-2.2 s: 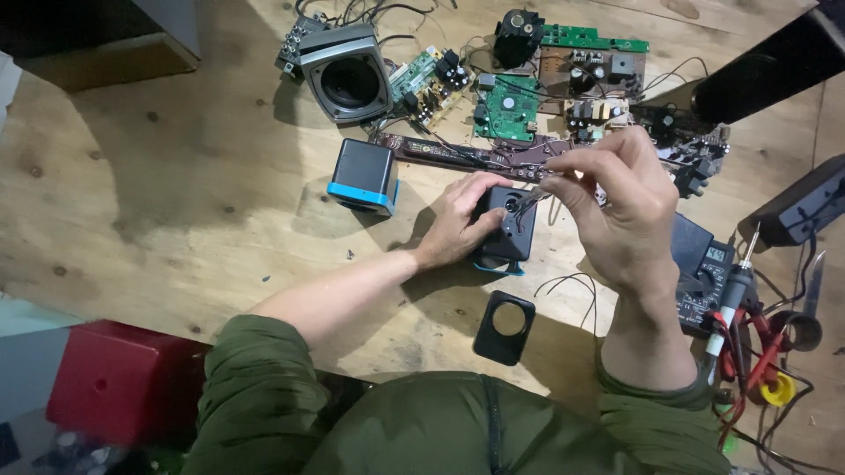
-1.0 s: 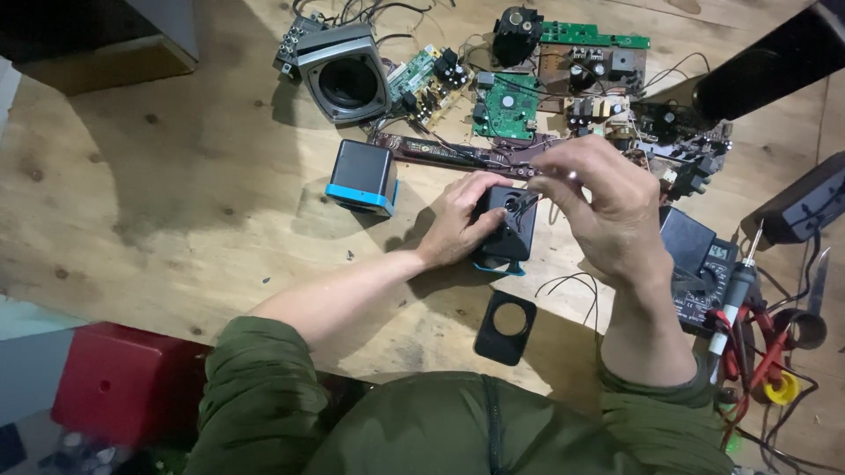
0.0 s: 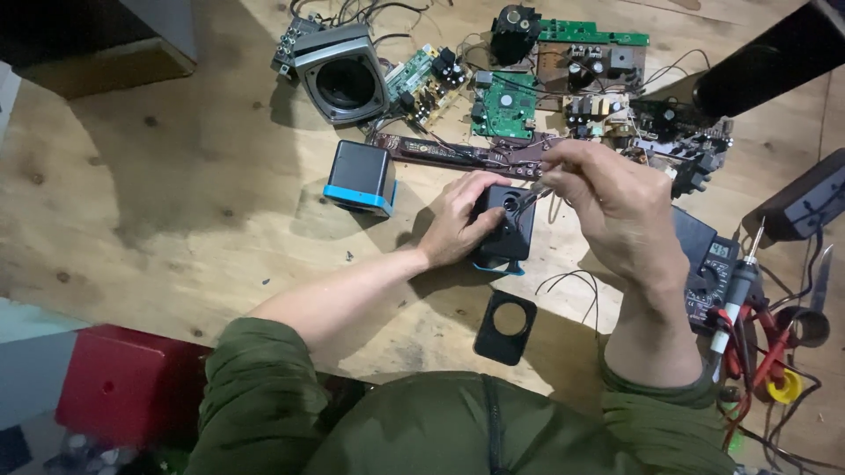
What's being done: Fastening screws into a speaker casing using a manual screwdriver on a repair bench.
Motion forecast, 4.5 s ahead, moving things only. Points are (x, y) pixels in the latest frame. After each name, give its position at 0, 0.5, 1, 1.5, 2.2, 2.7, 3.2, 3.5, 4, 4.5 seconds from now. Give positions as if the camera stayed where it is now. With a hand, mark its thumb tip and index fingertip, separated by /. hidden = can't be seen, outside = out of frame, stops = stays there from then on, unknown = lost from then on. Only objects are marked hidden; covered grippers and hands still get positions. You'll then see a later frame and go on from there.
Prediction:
right hand: (547, 173)/(544, 158) (529, 182)/(530, 169) (555, 179)/(553, 162) (538, 179)/(532, 166) (539, 178)/(534, 163) (539, 177)/(534, 163) (539, 189)/(527, 167) (532, 180)/(529, 161) (534, 187)/(527, 171) (559, 187)/(556, 164)

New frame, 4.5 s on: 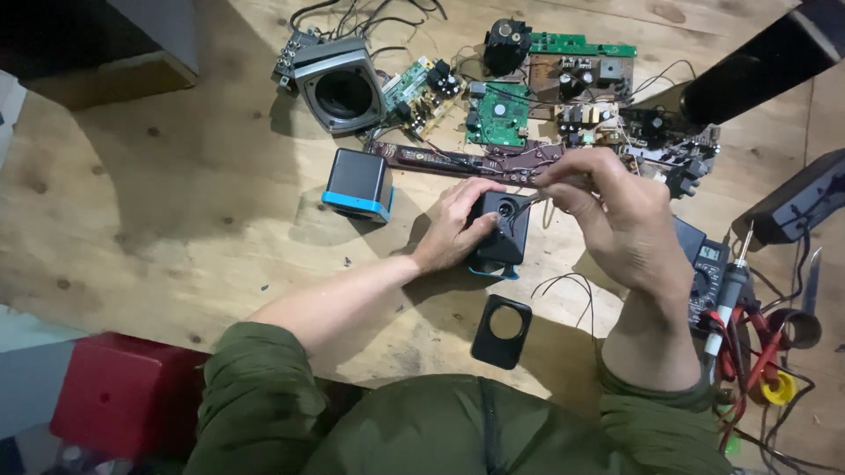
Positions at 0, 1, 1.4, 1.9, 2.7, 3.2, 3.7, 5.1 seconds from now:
small manual screwdriver: (539, 195) (526, 200) (523, 195) (515, 200) (532, 195) stops
right hand: (547, 190)/(545, 168) (526, 192)/(519, 176) (520, 189)/(519, 171) (504, 196)/(518, 188) (528, 177)/(535, 162) (525, 184)/(535, 165) (534, 182)/(533, 163) (535, 188)/(529, 172)

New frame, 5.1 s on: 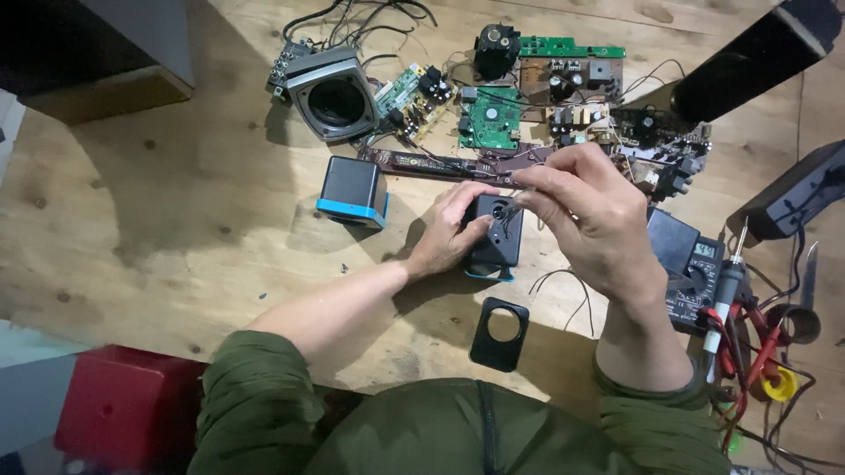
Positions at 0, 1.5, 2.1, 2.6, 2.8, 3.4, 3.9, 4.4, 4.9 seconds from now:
right hand: (524, 190)/(517, 174) (522, 186)/(507, 167) (518, 186)/(508, 169) (525, 190)/(512, 169) (527, 198)/(501, 175) (540, 185)/(532, 161) (521, 196)/(517, 177) (521, 205)/(502, 173) (517, 201)/(500, 168)

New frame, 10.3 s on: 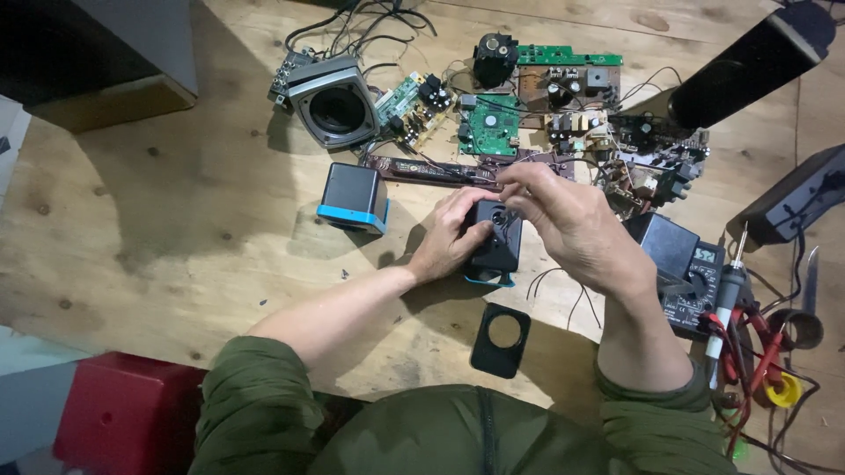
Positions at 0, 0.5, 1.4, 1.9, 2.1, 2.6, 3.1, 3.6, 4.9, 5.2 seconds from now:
small manual screwdriver: (512, 203) (513, 207) (513, 203) (515, 206) (515, 203) (530, 200) (520, 202) (517, 201) (509, 212) (510, 211)
right hand: (509, 201)/(494, 177) (505, 203)/(490, 179) (506, 196)/(491, 174) (509, 202)/(495, 174) (507, 198)/(496, 174) (529, 194)/(522, 168) (519, 195)/(508, 175) (515, 195)/(504, 176) (506, 206)/(501, 179) (499, 213)/(497, 177)

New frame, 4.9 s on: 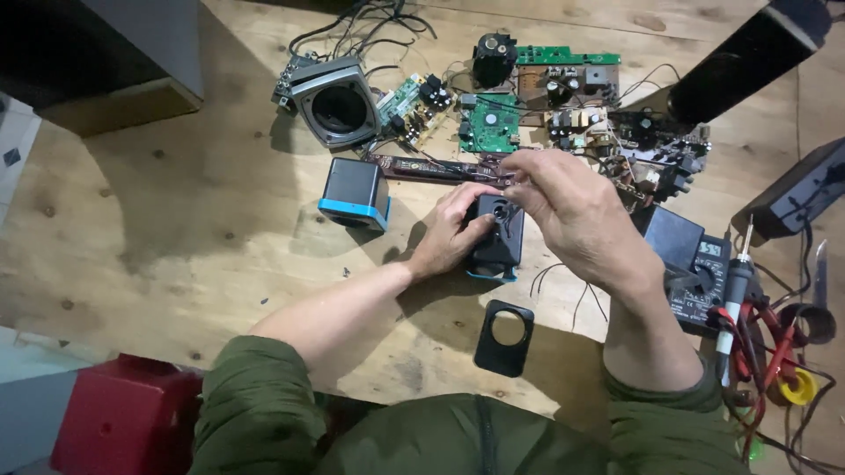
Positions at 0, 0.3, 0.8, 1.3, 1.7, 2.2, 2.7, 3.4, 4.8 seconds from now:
right hand: (509, 186)/(504, 160) (503, 194)/(500, 158) (496, 175)/(514, 162) (524, 166)/(529, 136) (516, 167)/(515, 146) (503, 176)/(499, 151) (510, 167)/(499, 141) (509, 168)/(507, 137) (526, 185)/(514, 153)

